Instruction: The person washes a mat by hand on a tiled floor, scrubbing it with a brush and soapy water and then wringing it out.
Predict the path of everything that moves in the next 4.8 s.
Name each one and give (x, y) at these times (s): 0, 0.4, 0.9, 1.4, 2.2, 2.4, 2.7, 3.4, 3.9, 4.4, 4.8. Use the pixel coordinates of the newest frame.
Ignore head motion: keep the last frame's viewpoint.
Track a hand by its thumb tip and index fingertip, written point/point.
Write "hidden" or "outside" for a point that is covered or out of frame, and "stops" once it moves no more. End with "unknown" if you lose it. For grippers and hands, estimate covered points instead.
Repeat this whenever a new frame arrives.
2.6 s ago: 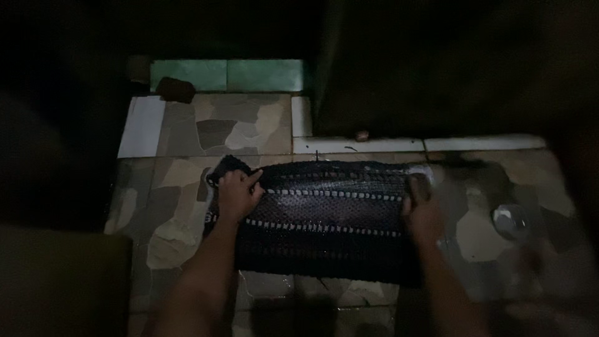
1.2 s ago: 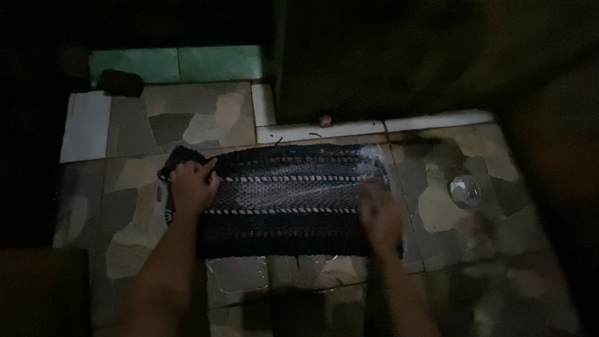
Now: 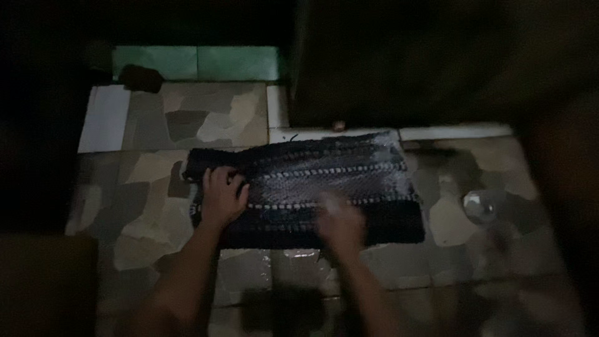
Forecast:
dark striped woven mat: (309, 192) (312, 190) (304, 193) (307, 190) (304, 190) (306, 189) (314, 191) (306, 211) (302, 211) (312, 214) (309, 213)
brown scrub brush: (332, 208) (317, 209) (422, 218) (332, 215) (376, 190) (407, 187) (262, 176) (403, 195) (307, 176) (272, 180) (418, 171)
left hand: (245, 187)/(239, 178) (249, 184)/(241, 177) (242, 182)/(238, 179) (238, 180)/(235, 179) (236, 182)/(232, 179) (236, 186)/(231, 182) (236, 197)/(230, 195) stops
right hand: (328, 215)/(328, 202) (314, 207)/(312, 216) (406, 220)/(415, 205) (326, 220)/(329, 219) (367, 200)/(372, 185) (395, 185)/(409, 176) (260, 191)/(254, 172) (386, 195)/(397, 182) (305, 189)/(303, 173) (277, 190)/(275, 174) (398, 167)/(403, 160)

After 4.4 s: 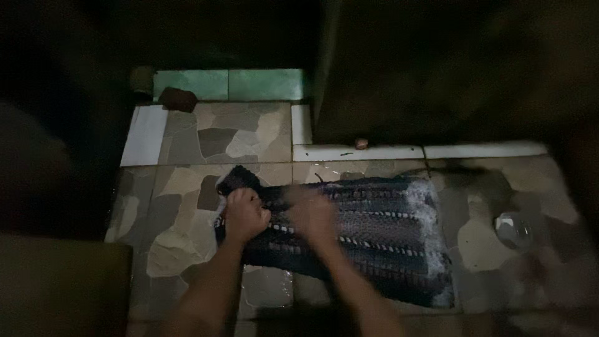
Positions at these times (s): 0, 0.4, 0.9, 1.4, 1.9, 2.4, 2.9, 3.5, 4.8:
dark striped woven mat: (339, 232) (336, 231) (348, 232) (329, 230) (332, 232) (323, 231) (324, 228) (331, 224) (334, 214)
brown scrub brush: (299, 198) (452, 190) (311, 196) (350, 184) (446, 211) (335, 229) (342, 219) (440, 243) (448, 238)
left hand: (263, 212)/(257, 208) (263, 211)/(257, 208) (263, 209)/(258, 207) (266, 209)/(258, 207) (262, 208)/(256, 205) (260, 204)/(254, 200) (262, 202)/(255, 201) (262, 198)/(255, 197) (273, 196)/(263, 199)
right hand: (304, 207)/(303, 191) (429, 186)/(434, 178) (310, 204)/(311, 191) (344, 193)/(347, 198) (429, 215)/(440, 206) (330, 239)/(333, 228) (336, 231)/(340, 220) (428, 244)/(444, 236) (433, 235)/(441, 229)

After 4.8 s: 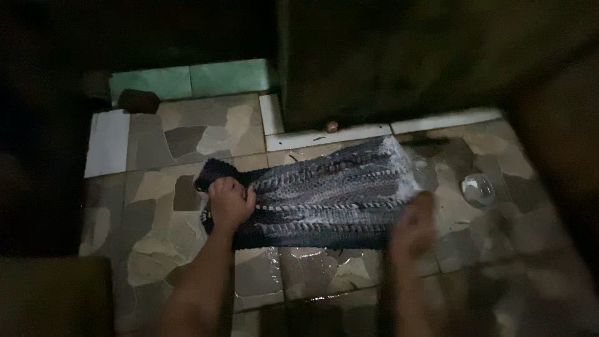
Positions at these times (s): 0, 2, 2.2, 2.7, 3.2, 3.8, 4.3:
dark striped woven mat: (314, 199) (317, 201) (319, 199) (322, 209) (333, 211) (316, 212) (322, 211)
brown scrub brush: (421, 208) (337, 175) (414, 174) (419, 195) (283, 182) (324, 170) (427, 163)
left hand: (251, 189)/(242, 193) (247, 198)/(240, 197) (248, 199)/(241, 198) stops
right hand: (407, 207)/(415, 200) (332, 188)/(334, 182) (401, 180)/(409, 169) (405, 199)/(420, 187) (288, 196)/(284, 180) (323, 180)/(329, 167) (413, 168)/(421, 153)

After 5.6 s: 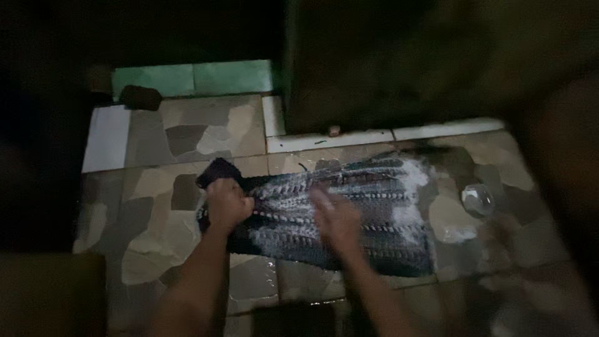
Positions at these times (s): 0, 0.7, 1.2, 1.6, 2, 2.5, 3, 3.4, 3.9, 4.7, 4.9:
dark striped woven mat: (312, 215) (318, 212) (320, 208) (318, 202) (320, 206) (320, 204) (322, 209) (320, 211) (319, 215) (297, 225) (301, 219)
brown scrub brush: (323, 198) (280, 236) (387, 218) (318, 232) (447, 243) (373, 230) (371, 218) (393, 221) (426, 236) (482, 262) (482, 262)
left hand: (244, 200)/(237, 198) (247, 199)/(239, 195) (249, 197)/(241, 193) (246, 191)/(240, 189) (248, 190)/(242, 189) (247, 190)/(240, 191) (247, 191)/(239, 190) (247, 190)/(239, 191) (263, 205)/(244, 186) (267, 191)/(279, 181) (323, 191)/(326, 188)
right hand: (323, 213)/(322, 199) (279, 247)/(281, 226) (375, 222)/(386, 209) (310, 231)/(322, 234) (413, 236)/(427, 229) (366, 229)/(368, 227) (359, 223)/(371, 212) (366, 221)/(366, 209) (449, 228)/(466, 228) (317, 237)/(325, 226) (267, 243)/(278, 231)

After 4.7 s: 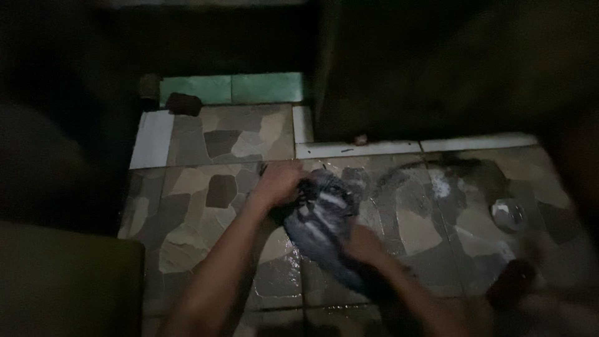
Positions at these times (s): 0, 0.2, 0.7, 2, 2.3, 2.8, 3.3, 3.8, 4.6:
dark striped woven mat: (323, 225) (328, 219) (305, 209) (349, 209) (338, 211) (343, 210) (344, 227) (341, 220) (339, 213)
brown scrub brush: (511, 284) (511, 284) (511, 284) (511, 284) (511, 284) (511, 284) (511, 284) (511, 284) (462, 236)
left hand: (297, 188)/(310, 180) (352, 193)/(355, 190) (354, 204)/(348, 182) (354, 218)/(340, 184) (341, 249)/(331, 226) (307, 245)/(300, 236) (316, 219)/(301, 203) (315, 198)/(299, 168) (330, 212)/(315, 183)
right hand: (340, 238)/(348, 229) (292, 240)/(303, 229) (315, 250)/(311, 252) (459, 222)/(470, 231) (450, 233)/(458, 242) (458, 233)/(461, 231) (416, 202)/(425, 189) (375, 191)/(397, 171) (446, 249)/(470, 251)

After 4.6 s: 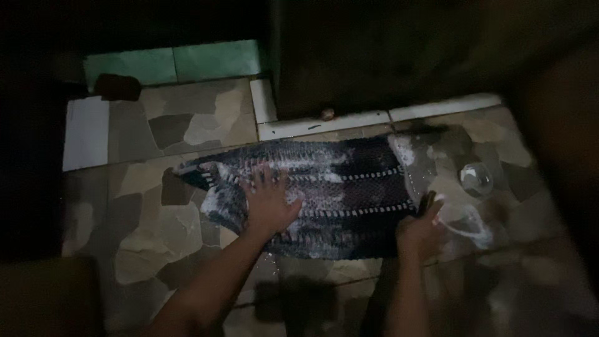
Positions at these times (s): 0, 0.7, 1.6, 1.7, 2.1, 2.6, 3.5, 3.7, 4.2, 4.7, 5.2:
dark striped woven mat: (309, 197) (307, 194) (315, 192) (311, 191) (311, 194) (311, 194) (321, 194) (318, 195) (321, 199) (313, 199) (314, 196)
brown scrub brush: (429, 209) (391, 207) (311, 229) (366, 225) (362, 210) (446, 210) (309, 185) (395, 172) (286, 173) (399, 147) (375, 142)
left hand: (299, 197)/(281, 168) (290, 191)/(276, 168) (279, 183)/(277, 165) (276, 183)/(275, 165) (276, 185)/(275, 167) (276, 185)/(274, 170) (277, 183)/(272, 172) (277, 187)/(272, 178) (272, 190)/(266, 185) (269, 187)/(264, 170) (267, 186)/(260, 171)
right hand: (415, 218)/(436, 217) (382, 207)/(382, 212) (305, 233)/(317, 226) (354, 229)/(358, 234) (344, 210)/(346, 210) (417, 202)/(422, 199) (305, 192)/(303, 181) (374, 178)/(375, 168) (289, 178)/(286, 164) (380, 149)/(388, 138) (361, 148)/(364, 144)

